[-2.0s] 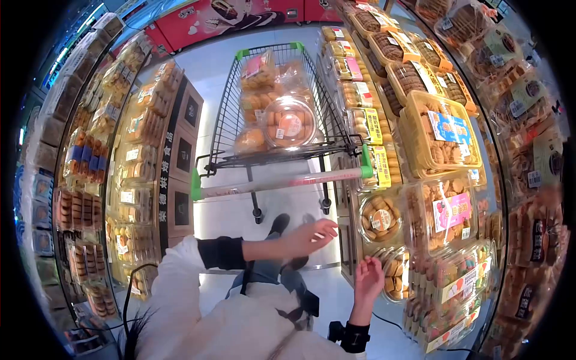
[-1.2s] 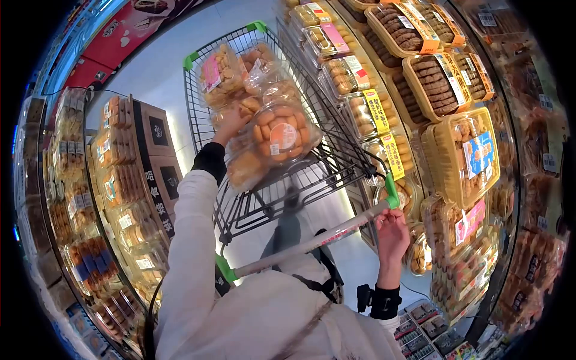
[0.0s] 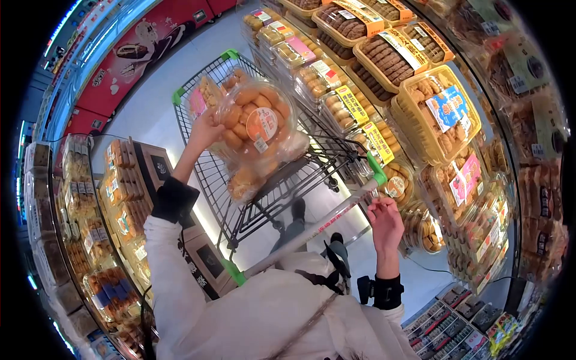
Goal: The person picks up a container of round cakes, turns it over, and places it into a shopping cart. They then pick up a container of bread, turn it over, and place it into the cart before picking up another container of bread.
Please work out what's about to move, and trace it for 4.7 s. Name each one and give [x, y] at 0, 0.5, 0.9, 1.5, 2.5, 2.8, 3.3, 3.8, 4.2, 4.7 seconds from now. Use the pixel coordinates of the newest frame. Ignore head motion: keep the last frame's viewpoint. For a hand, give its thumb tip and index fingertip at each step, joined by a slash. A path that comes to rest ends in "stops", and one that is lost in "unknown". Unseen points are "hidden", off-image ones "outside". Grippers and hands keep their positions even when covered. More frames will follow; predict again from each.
round clear container of cakes: [255, 121] [334, 179] [397, 253] [366, 244] [395, 199] [416, 178] [419, 152] [417, 146] stops
left hand: [222, 128]/[220, 118] [256, 219]/[251, 210] [348, 293]/[341, 290] [337, 271]/[331, 266] [376, 223]/[368, 206] [367, 230]/[365, 219] [353, 227]/[353, 220] [348, 227]/[347, 220] [352, 231]/[352, 226] [353, 236]/[354, 229]
right hand: [392, 207]/[383, 201] [405, 251]/[399, 227] [424, 293]/[432, 260] [393, 273]/[395, 252] [400, 227]/[401, 220] [414, 208]/[411, 202] [428, 178]/[422, 174] [430, 167]/[424, 163] [429, 160]/[424, 156] [429, 158]/[427, 155]

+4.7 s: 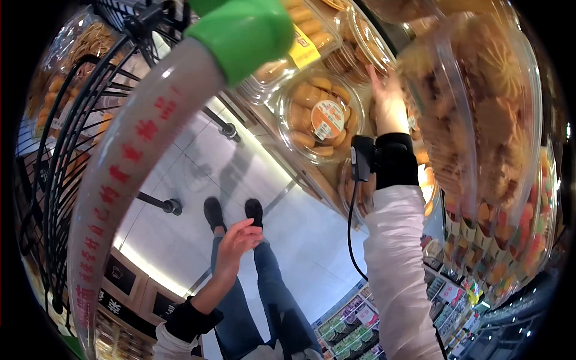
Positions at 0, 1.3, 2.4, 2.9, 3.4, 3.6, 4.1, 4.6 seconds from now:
round clear container of cakes: [360, 45] [386, 97] stops
round clear container of cakes: [420, 180] [412, 193] [320, 279] [298, 273] [265, 259] [260, 249] [287, 183] [326, 148]
round clear container of cakes: [391, 197] [391, 197] [391, 197] [391, 197] [394, 187] [392, 203] [372, 261] [367, 265]
left hand: [249, 239]/[251, 221] [293, 262]/[296, 248] [262, 293]/[261, 252] [242, 307]/[239, 266] [220, 299]/[210, 264] [219, 294]/[210, 255] [250, 231]/[240, 198] [309, 190]/[302, 168]
right hand: [395, 63]/[388, 59] [411, 232]/[408, 228] [351, 282]/[358, 278] [386, 235]/[376, 236] [386, 226]/[383, 219] [381, 245]/[380, 234] [367, 296]/[364, 282] [362, 299]/[365, 285]

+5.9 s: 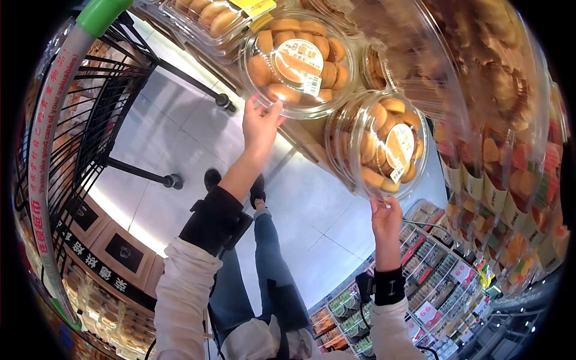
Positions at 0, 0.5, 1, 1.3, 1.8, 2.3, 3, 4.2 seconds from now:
left hand: [281, 103]/[262, 94] [280, 102]/[263, 95] [280, 105]/[264, 97] [275, 104]/[263, 96] [271, 102]/[259, 95] [272, 109]/[260, 101] [267, 134]/[254, 124] [114, 346]/[93, 335]
right hand: [386, 198]/[385, 187] [380, 189]/[376, 182] [367, 186]/[358, 180] [371, 195]/[362, 187] [383, 191]/[376, 183] [383, 188]/[377, 181] [382, 187]/[376, 180] [136, 321]/[113, 308]

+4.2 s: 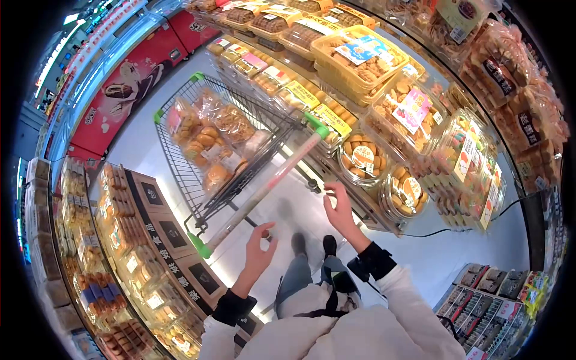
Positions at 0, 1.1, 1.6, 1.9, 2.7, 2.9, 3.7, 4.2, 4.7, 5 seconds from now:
wire shopping cart with green corners: [229, 153] [214, 151] [217, 157] [215, 159] [192, 149] [187, 144] [185, 125] [174, 115] stops
left hand: [276, 238]/[272, 225] [228, 228]/[223, 224] [220, 228]/[215, 237] [213, 222]/[208, 236] [169, 195]/[169, 207] [162, 181]/[162, 192] [171, 139]/[164, 142] [172, 131]/[166, 135] stops
right hand: [326, 198]/[327, 188] [279, 184]/[281, 173] [281, 189]/[283, 174] [273, 186]/[278, 174] [229, 159]/[238, 148] [218, 142]/[223, 131] [197, 106]/[204, 95] [200, 98]/[208, 88] [332, 144]/[339, 143] [340, 151]/[339, 156]

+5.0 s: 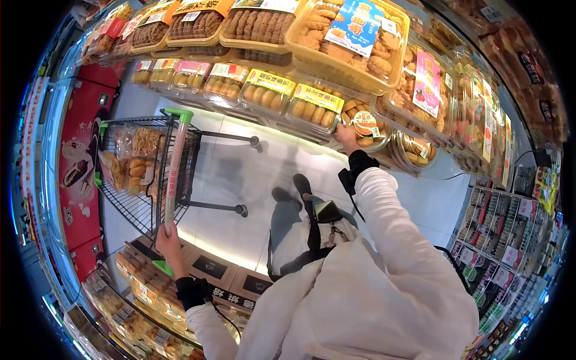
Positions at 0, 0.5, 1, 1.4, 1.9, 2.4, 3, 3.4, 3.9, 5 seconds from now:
wire shopping cart with green corners: [147, 173] [151, 183] stops
clear box of bread rolls with yellow label: [316, 105] [316, 105] [320, 111] [306, 151] [226, 149] [163, 144] [170, 192] [169, 191] [166, 219] [170, 189]
left hand: [171, 222]/[167, 227] [179, 233]/[175, 236] [181, 236]/[176, 238] [230, 231]/[217, 220] [218, 231]/[203, 208] [128, 241]/[124, 209] [115, 234]/[121, 204] [108, 219]/[92, 206] [125, 263]/[119, 277] [129, 248]/[122, 207]
right hand: [337, 124]/[336, 128] [332, 119]/[333, 121] [340, 127]/[343, 129] [342, 161]/[347, 160] [285, 171]/[287, 169] [229, 170]/[216, 161] [163, 196]/[163, 175] [169, 214]/[172, 189] [197, 212]/[197, 193] [182, 212]/[186, 175]

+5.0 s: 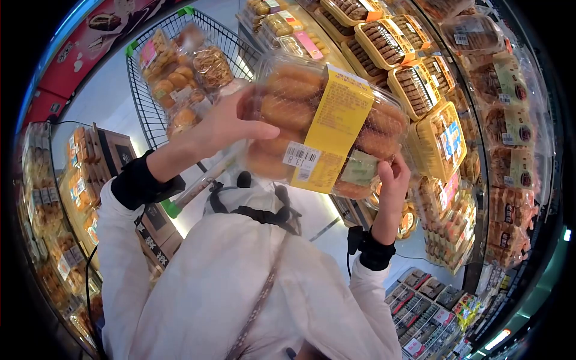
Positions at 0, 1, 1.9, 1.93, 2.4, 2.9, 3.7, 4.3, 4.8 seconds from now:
clear box of bread rolls with yellow label: [326, 128] [322, 159] [322, 160] [322, 161] [320, 176] [322, 175] [324, 173] [313, 158] [320, 144]
left hand: [273, 135]/[277, 90] [249, 167]/[261, 110] [254, 160]/[260, 113] [254, 159]/[260, 113] [257, 166]/[270, 119] [260, 164]/[275, 120] [259, 154]/[270, 117] [267, 162]/[271, 170] [248, 103]/[255, 76]
right hand: [378, 162]/[382, 141] [374, 167]/[377, 153] [379, 167]/[375, 160] [381, 168]/[376, 160] [382, 176]/[381, 164] [381, 175]/[379, 166] [376, 175]/[380, 158] [383, 169]/[367, 155] [379, 173]/[364, 158]

